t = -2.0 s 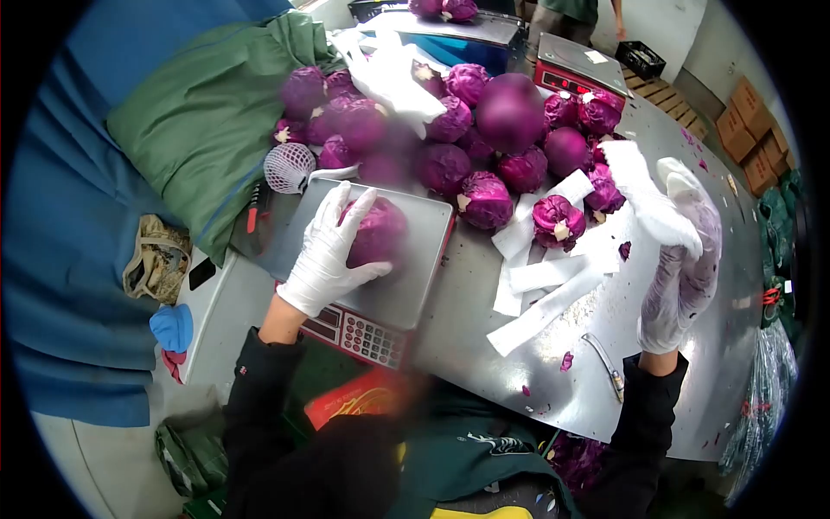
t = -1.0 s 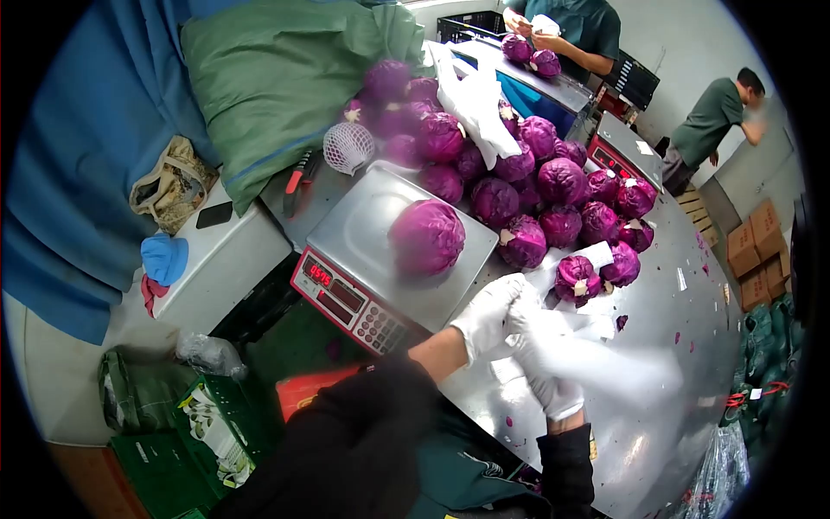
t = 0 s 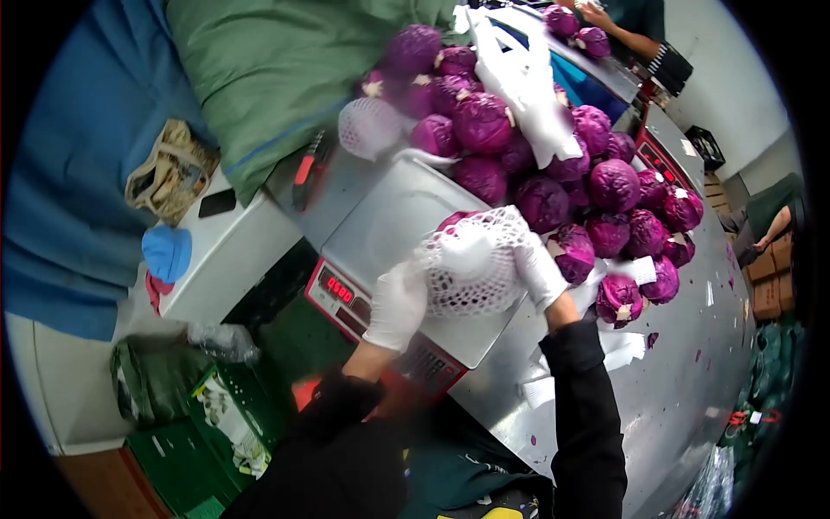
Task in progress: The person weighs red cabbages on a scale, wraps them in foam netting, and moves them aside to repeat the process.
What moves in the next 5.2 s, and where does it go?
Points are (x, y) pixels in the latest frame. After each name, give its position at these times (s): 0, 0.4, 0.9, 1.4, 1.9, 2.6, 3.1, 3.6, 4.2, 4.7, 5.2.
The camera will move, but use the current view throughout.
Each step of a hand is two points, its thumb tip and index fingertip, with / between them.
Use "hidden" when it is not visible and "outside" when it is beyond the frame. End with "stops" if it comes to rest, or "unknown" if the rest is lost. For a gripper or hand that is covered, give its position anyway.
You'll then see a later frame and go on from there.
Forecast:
red cabbage: (464, 249) (498, 314) (435, 118) (505, 50) hidden hidden hidden hidden hidden hidden hidden
white foam net sleeve: (472, 263) (479, 309) (424, 115) (501, 47) hidden hidden hidden hidden hidden hidden hidden
large red cabbage: (613, 184) (613, 184) (613, 184) (613, 184) (617, 183) (570, 229) (460, 260) stops
small red cabbage: (619, 300) (619, 300) (619, 300) (619, 300) (619, 300) (619, 300) (619, 300) (619, 300) (619, 300) (624, 308) (626, 330)
white foam net sleeve: (584, 370) (584, 370) (584, 370) (584, 370) (584, 370) (584, 370) (584, 370) (581, 375) (603, 379) (633, 410) (625, 388)
left hand: (420, 265)/(418, 256) (439, 269)/(447, 259) (406, 112)/(418, 92) (496, 48)/(501, 46) (587, 151)/(606, 122) (541, 265)/(531, 176) (461, 289)/(448, 205) (291, 235)/(271, 197) (579, 383)/(598, 361) (637, 291)/(630, 279) (624, 351)/(635, 299)
right hand: (504, 240)/(497, 224) (531, 281)/(526, 243) (537, 281)/(520, 274) (583, 348)/(572, 336) (616, 202)/(656, 170) (593, 264)/(622, 201) (525, 331)/(560, 279) (564, 409)/(560, 385) (603, 392)/(604, 372) (644, 378)/(646, 372) (639, 353)/(631, 338)

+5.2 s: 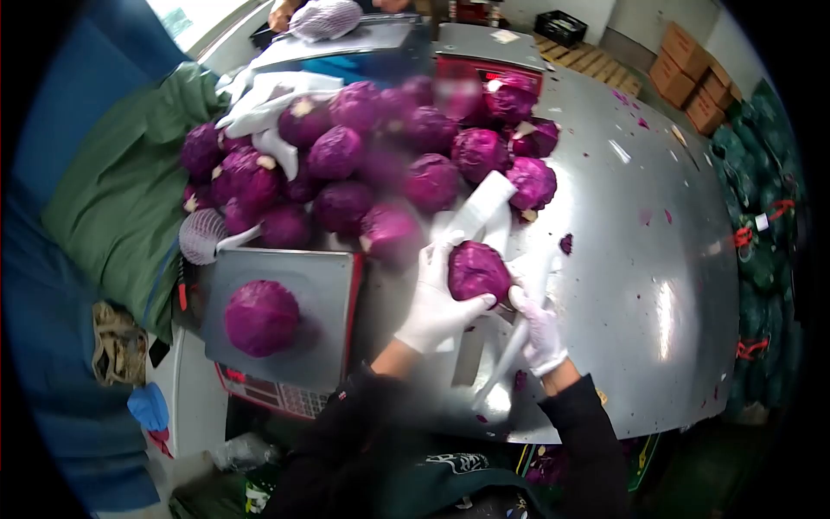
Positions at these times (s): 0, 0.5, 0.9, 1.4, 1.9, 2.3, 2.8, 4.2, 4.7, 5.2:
large red cabbage: (262, 318) (262, 318) (269, 315) (275, 322) (275, 322) (275, 322) (275, 322) (304, 296) (291, 294) (316, 317)
small red cabbage: (479, 274) (184, 323) (218, 316) (219, 317) (219, 317) (219, 317) (219, 317) (229, 302) (224, 327) (252, 362)
white foam net sleeve: (521, 331) (366, 340) (327, 339) (335, 333) (346, 352) (396, 404) (534, 314) (267, 289) (262, 307) (285, 339)
left hand: (484, 298)/(459, 239) (202, 331)/(153, 317) (226, 347)/(184, 317) (192, 354)/(172, 337) (282, 356)/(291, 357) (340, 354)/(329, 334) (374, 333)/(390, 332) (199, 279)/(216, 274) (225, 284)/(233, 300) (208, 352)/(223, 323)
right hand: (512, 287)/(504, 272) (324, 322)/(335, 297) (278, 329)/(294, 295) (300, 307)/(309, 281) (383, 335)/(380, 326) (404, 385)/(406, 372) (453, 349)/(431, 328) (309, 269)/(302, 261) (284, 292)/(270, 285) (309, 379)/(314, 281)

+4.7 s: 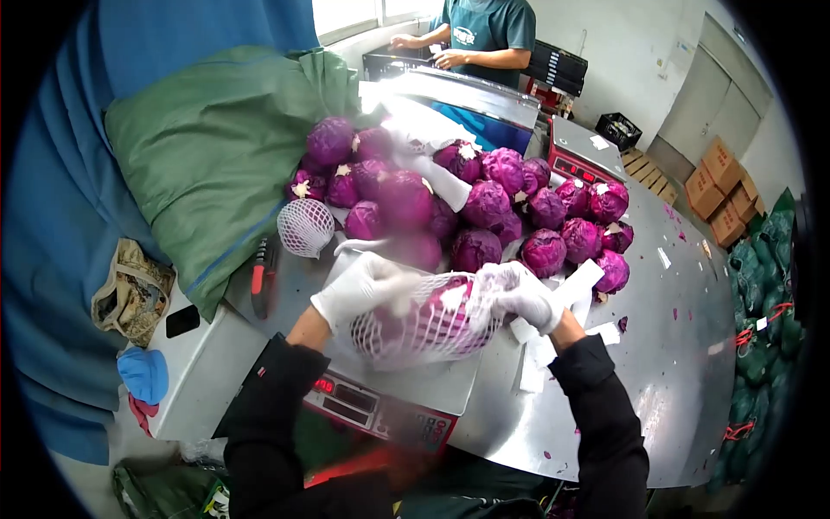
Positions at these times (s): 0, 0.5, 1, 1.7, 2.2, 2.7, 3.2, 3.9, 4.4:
large red cabbage: (454, 313) (467, 339) (553, 234) (569, 173) (572, 190) (571, 195) (582, 192) stops
small red cabbage: (385, 327) (396, 371) (486, 231) (534, 150) (546, 167) stops
white foam net sleeve: (421, 318) (428, 354) (509, 235) (548, 162) (557, 179) (557, 181) (570, 181) stops
red cabbage: (607, 201) (607, 201) (607, 201) (607, 201) (607, 201) (612, 202) (620, 222) (449, 332) (399, 329)
left hand: (412, 283)/(408, 301) (357, 349)/(363, 323) (478, 200)/(475, 182) (548, 130)/(545, 127) (567, 156)/(550, 136) (560, 157)/(551, 138) (572, 175)/(569, 146) (480, 353)/(448, 290) (359, 331)/(329, 296)
right hand: (489, 307)/(472, 297) (478, 391)/(497, 305) (563, 260)/(583, 210) (583, 175)/(594, 164) (588, 193)/(605, 187) (623, 196)/(623, 187) (651, 220)/(635, 215) (506, 337)/(490, 367) (527, 343)/(524, 324)

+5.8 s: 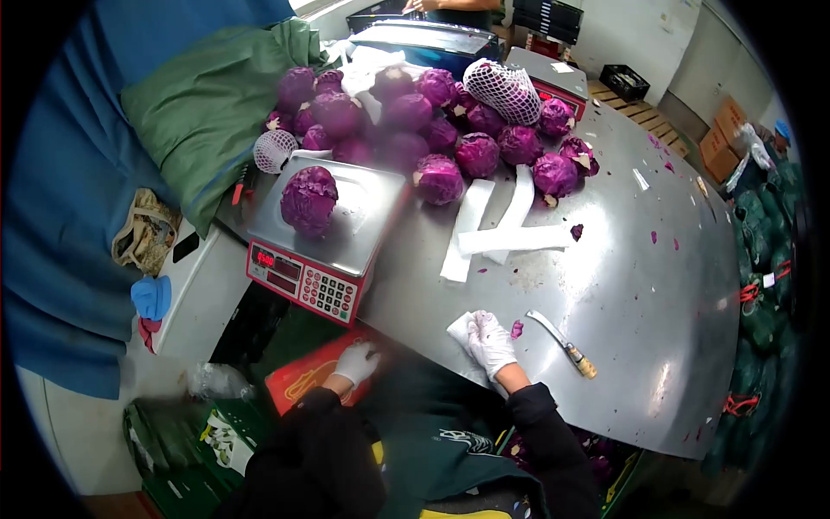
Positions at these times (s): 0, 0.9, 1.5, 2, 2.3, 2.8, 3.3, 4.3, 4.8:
red cabbage: (407, 113) (407, 113) (407, 113) (407, 113) (405, 105) (366, 177) (339, 194) (335, 201) (317, 197)
white foam net sleeve: (477, 345) (475, 345) (508, 207) (459, 153) (445, 159) (416, 256) (387, 281) (351, 321) (336, 310)
red box with gold print: (318, 372) (309, 411) (267, 416) (267, 416) (267, 416) (267, 416) hidden hidden hidden
left hand: (378, 354)/(373, 350) (297, 389)/(294, 395) (244, 334)/(243, 328) (268, 201)/(264, 175) (299, 218)/(294, 168) (310, 219)/(287, 173) (289, 208)/(283, 166) (267, 203)/(286, 156) (271, 199)/(285, 152)
right hand: (472, 323)/(476, 317) (467, 319)/(471, 312) (451, 174)/(463, 165) (407, 102)/(433, 108) (393, 106)/(419, 93) (384, 150)/(376, 171) (365, 173)/(340, 223) (365, 200)/(363, 226) (335, 191)/(362, 201)

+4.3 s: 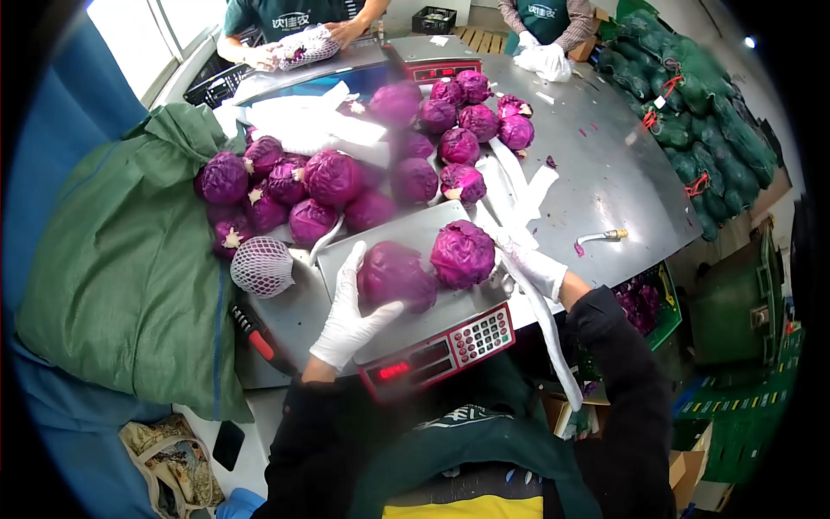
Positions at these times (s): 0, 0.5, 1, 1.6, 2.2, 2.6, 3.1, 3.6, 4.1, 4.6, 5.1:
red cabbage: (394, 278) (393, 272) (390, 273) (354, 262) (379, 279) stops
red cabbage: (463, 253) (460, 258) (471, 270) (469, 276) (464, 272) stops
white foam net sleeve: (546, 324) (528, 335) (533, 342) (486, 380) (488, 376) (517, 353) (503, 331) (563, 378) (548, 403) (532, 376) (445, 349)
left hand: (401, 309)/(361, 248) (402, 301)/(364, 243) (379, 292)/(349, 255) (383, 297)/(356, 256) (422, 299)/(402, 267) (510, 344)/(501, 326) (438, 303)/(444, 299) (536, 316)/(531, 288) (535, 325)/(535, 319) (501, 374)/(524, 366) (378, 366)/(369, 355)
right hand: (500, 231)/(487, 257) (485, 239)/(475, 237) (494, 248)/(479, 249) (484, 271)/(477, 255) (460, 300)/(471, 265) (543, 284)/(505, 273) (556, 307)/(544, 314) (576, 356)/(563, 362) (542, 340)/(538, 324) (614, 329)/(563, 314) (504, 309)/(516, 284)

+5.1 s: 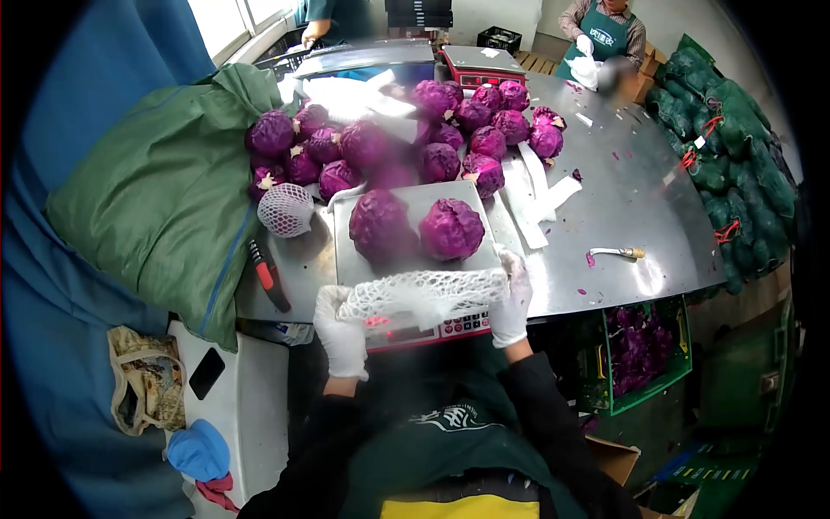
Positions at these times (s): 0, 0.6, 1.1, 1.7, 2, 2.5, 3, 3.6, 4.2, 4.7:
red cabbage: (380, 226) (384, 202) (400, 224) (401, 231) (395, 225) (399, 223) (395, 163) (349, 42) (334, 56) (349, 25)
red cabbage: (451, 230) (452, 204) (448, 202) (458, 213) (447, 213) (461, 213) (451, 161) (383, 38) (367, 52) (369, 25)
white foam net sleeve: (423, 296) (416, 202) (427, 223) (429, 227) (418, 222) (429, 219) (420, 160) (365, 40) (349, 54) (358, 26)
left hand: (357, 300)/(351, 284) (354, 176)/(369, 170) (395, 246)/(394, 237) (377, 215)/(377, 204) (378, 202)/(380, 197) (347, 203)/(341, 180) (382, 190)/(375, 148) (338, 46)/(334, 37) (323, 54)/(308, 51) (373, 132)/(368, 112)
right hand: (489, 271)/(505, 250) (471, 176)/(453, 176) (466, 227)/(443, 211) (456, 210)/(463, 186) (442, 209)/(452, 180) (481, 179)/(473, 153) (460, 171)/(474, 146) (378, 41)/(401, 27) (367, 49)/(382, 38) (378, 147)/(387, 136)

